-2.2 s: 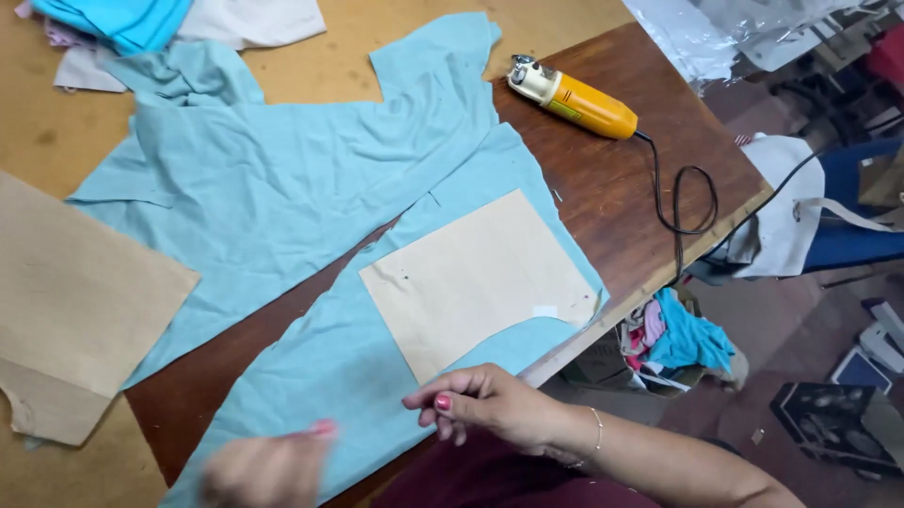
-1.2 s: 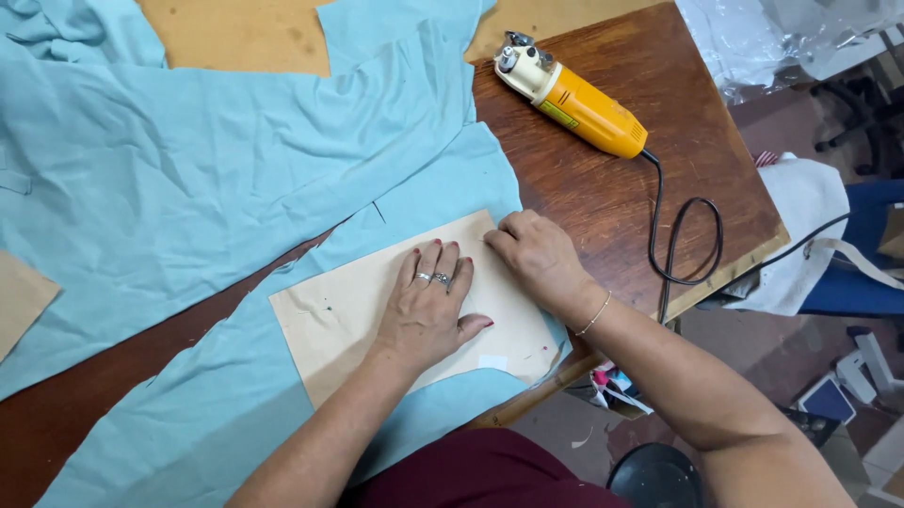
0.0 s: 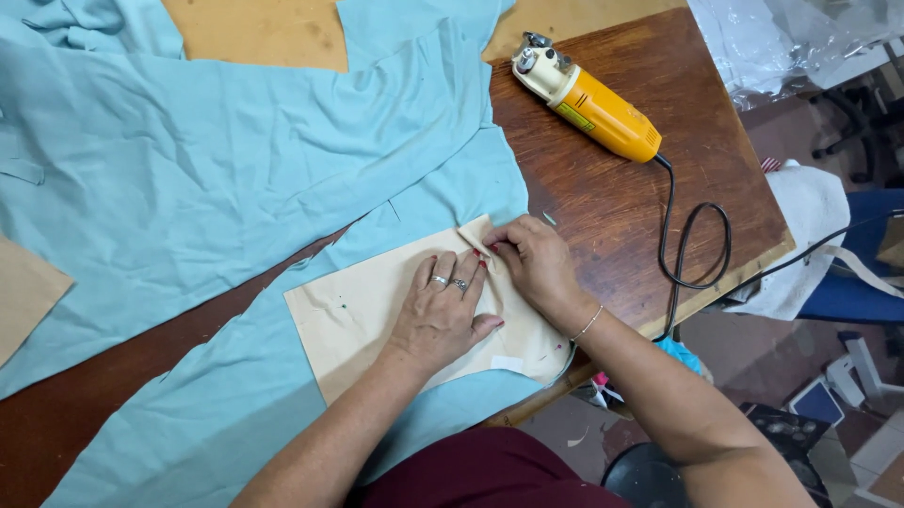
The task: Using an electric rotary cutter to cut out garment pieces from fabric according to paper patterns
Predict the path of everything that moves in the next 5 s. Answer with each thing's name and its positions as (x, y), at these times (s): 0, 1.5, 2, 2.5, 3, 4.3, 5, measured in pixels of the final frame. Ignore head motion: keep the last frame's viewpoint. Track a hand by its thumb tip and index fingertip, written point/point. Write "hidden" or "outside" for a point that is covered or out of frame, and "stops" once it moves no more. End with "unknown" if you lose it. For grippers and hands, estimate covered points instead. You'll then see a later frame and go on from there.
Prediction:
yellow electric rotary cutter: (590, 104) (621, 155) (683, 422) (668, 456) (661, 446) (653, 431) (646, 416)
left hand: (500, 319)/(482, 266) (537, 384)/(544, 381) (519, 386)/(514, 376) (493, 371)/(494, 365) (511, 376)/(511, 362) (534, 403)/(545, 377) (532, 399)/(545, 376)
right hand: (496, 244)/(489, 241) (599, 158)/(621, 147) (679, 458)/(660, 433) (652, 506)/(653, 464) (648, 492)/(652, 456) (639, 468)/(648, 440) (627, 460)/(634, 435)

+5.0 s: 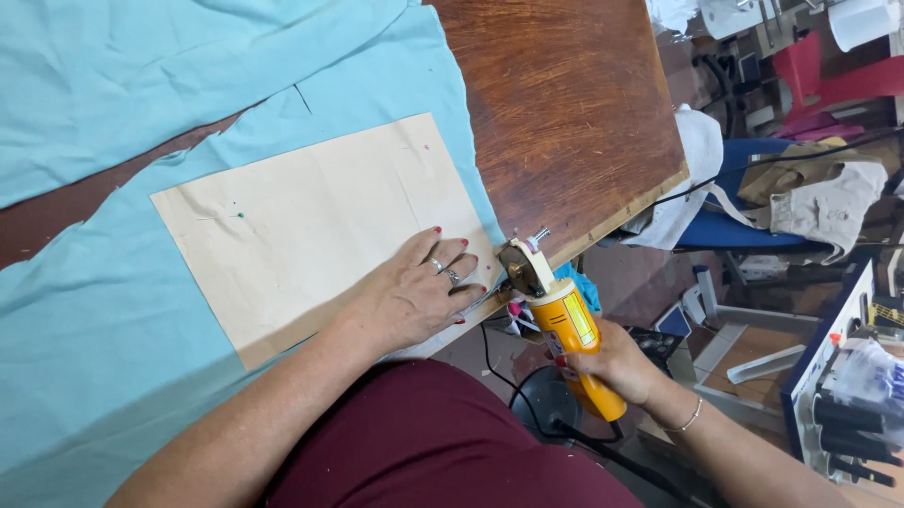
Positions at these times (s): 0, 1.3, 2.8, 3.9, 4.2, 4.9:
yellow electric rotary cutter: (568, 323) (549, 279) (519, 194) (544, 118) (538, 74) (520, 57)
left hand: (462, 314)/(475, 292) (437, 256)/(443, 199) (435, 252)/(441, 197) (456, 233)/(442, 163) (475, 224)/(433, 150) (476, 224)/(434, 149)
right hand: (550, 364)/(555, 343) (530, 317)/(538, 299) (510, 228)/(512, 215) (553, 165)/(538, 125) (561, 115)/(540, 84) (548, 97)/(522, 63)

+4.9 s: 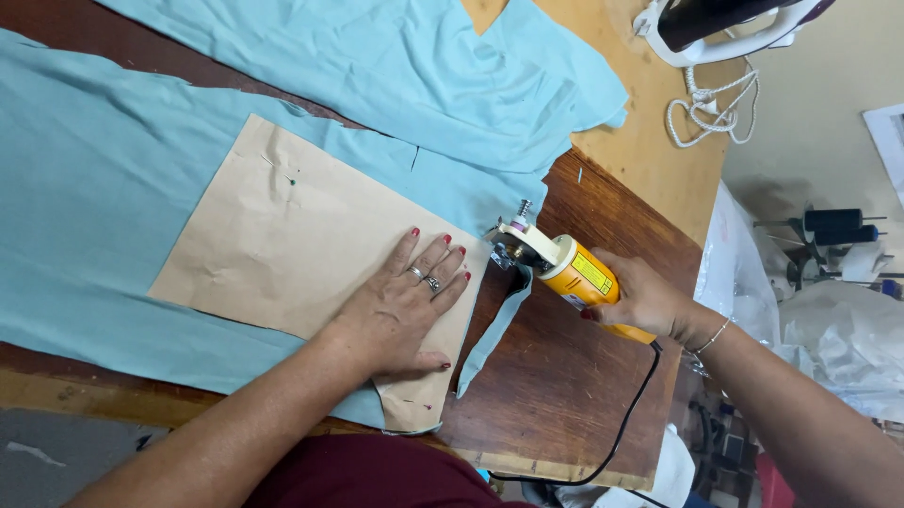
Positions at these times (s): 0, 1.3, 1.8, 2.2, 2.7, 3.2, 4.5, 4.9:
yellow electric rotary cutter: (576, 272) (542, 242) (513, 224) (489, 209) (456, 188) (418, 167) (580, 341) (575, 437)
left hand: (445, 365)/(463, 278) (365, 317)/(369, 223) (362, 317)/(366, 226) (360, 318)/(363, 225) (355, 317)/(358, 225) (352, 316)/(351, 225) (371, 350)/(381, 286) (428, 455)/(419, 467)
right hand: (577, 317)/(574, 278) (542, 290)/(539, 250) (511, 273)/(514, 234) (491, 257)/(493, 216) (454, 243)/(461, 198) (418, 227)/(431, 182) (591, 404)/(561, 355) (596, 490)/(563, 430)

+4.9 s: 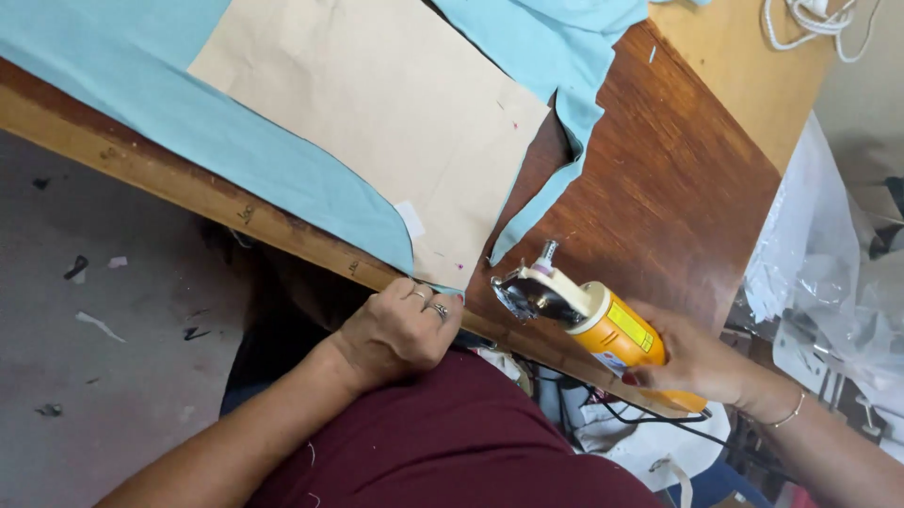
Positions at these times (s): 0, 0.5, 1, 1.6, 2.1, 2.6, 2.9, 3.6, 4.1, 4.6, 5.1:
yellow electric rotary cutter: (610, 329) (596, 316) (586, 316) (563, 305) (545, 296) (523, 291) (512, 291) (508, 378) (463, 395) (467, 418) (457, 401)
small light blue fabric scrap: hidden hidden hidden (448, 288) (441, 291) (438, 287) (380, 264) (210, 196) stops
left hand: (454, 296)/(443, 312) (445, 306)/(453, 304) (445, 311)/(452, 304) (443, 322)/(451, 317) (439, 325)/(442, 331) (435, 330)/(436, 337) (377, 351)/(377, 344) (354, 233)/(357, 257) (365, 225)/(357, 240) (386, 234)/(378, 260) (372, 226)/(363, 257)
right hand: (628, 380)/(597, 324) (615, 367)/(605, 328) (601, 368)/(583, 326) (579, 364)/(556, 311) (565, 358)/(543, 306) (535, 353)/(514, 293) (528, 355)/(512, 295) (496, 444)/(504, 364) (432, 448)/(460, 399) (436, 462)/(464, 416) (424, 450)/(455, 404)

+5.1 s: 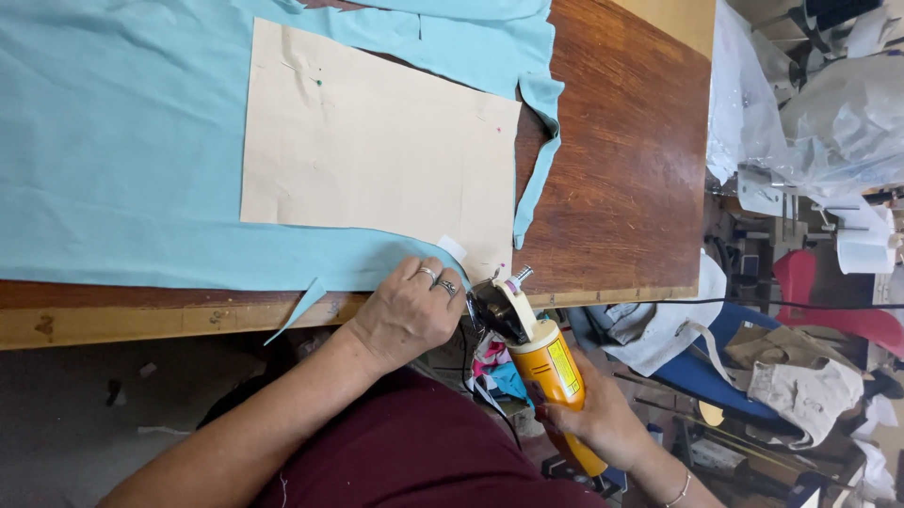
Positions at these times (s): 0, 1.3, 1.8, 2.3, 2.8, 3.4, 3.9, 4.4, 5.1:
yellow electric rotary cutter: (545, 365) (537, 333) (533, 312) (530, 302) (530, 289) (522, 279) (511, 266) (501, 255) (480, 240)
left hand: (441, 273)/(441, 297) (437, 283)/(439, 286) (437, 288)/(436, 296) (408, 253)/(412, 242) (342, 272)/(363, 170) (341, 276)/(355, 170) (341, 274)/(331, 171) (314, 264)/(288, 164) (262, 267)/(275, 164)
right hand: (543, 412)/(541, 367) (535, 376)/(533, 332) (528, 360)/(527, 322) (523, 348)/(525, 312) (529, 341)/(526, 288) (521, 326)/(514, 272) (513, 312)/(508, 266) (504, 303)/(496, 251) (491, 291)/(475, 243)

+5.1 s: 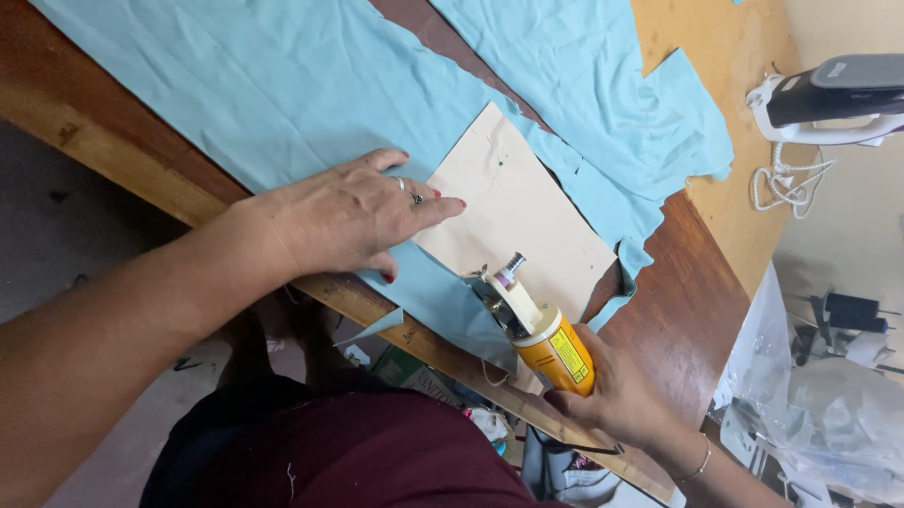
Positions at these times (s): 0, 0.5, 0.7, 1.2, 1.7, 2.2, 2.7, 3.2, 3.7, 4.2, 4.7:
yellow electric rotary cutter: (554, 350) (542, 335) (536, 328) (516, 313) (497, 295) (479, 295) (384, 379) (357, 374) (355, 353) (369, 336) (396, 293)
left hand: (383, 275)/(455, 210) (385, 284)/(451, 190) (386, 285)/(450, 180) (384, 283)/(451, 174) (369, 271)/(440, 167) (325, 261)/(419, 122) (324, 244)/(403, 170) (311, 229)/(392, 160) stops
right hand: (545, 398)/(545, 349) (535, 386)/(536, 339) (532, 379)/(534, 336) (508, 367)/(513, 314) (490, 347)/(498, 298) (469, 348)/(481, 300) (342, 415)/(381, 377) (303, 395)/(348, 381) (307, 354)/(354, 359) (323, 336)/(368, 344) (350, 292)/(387, 307)

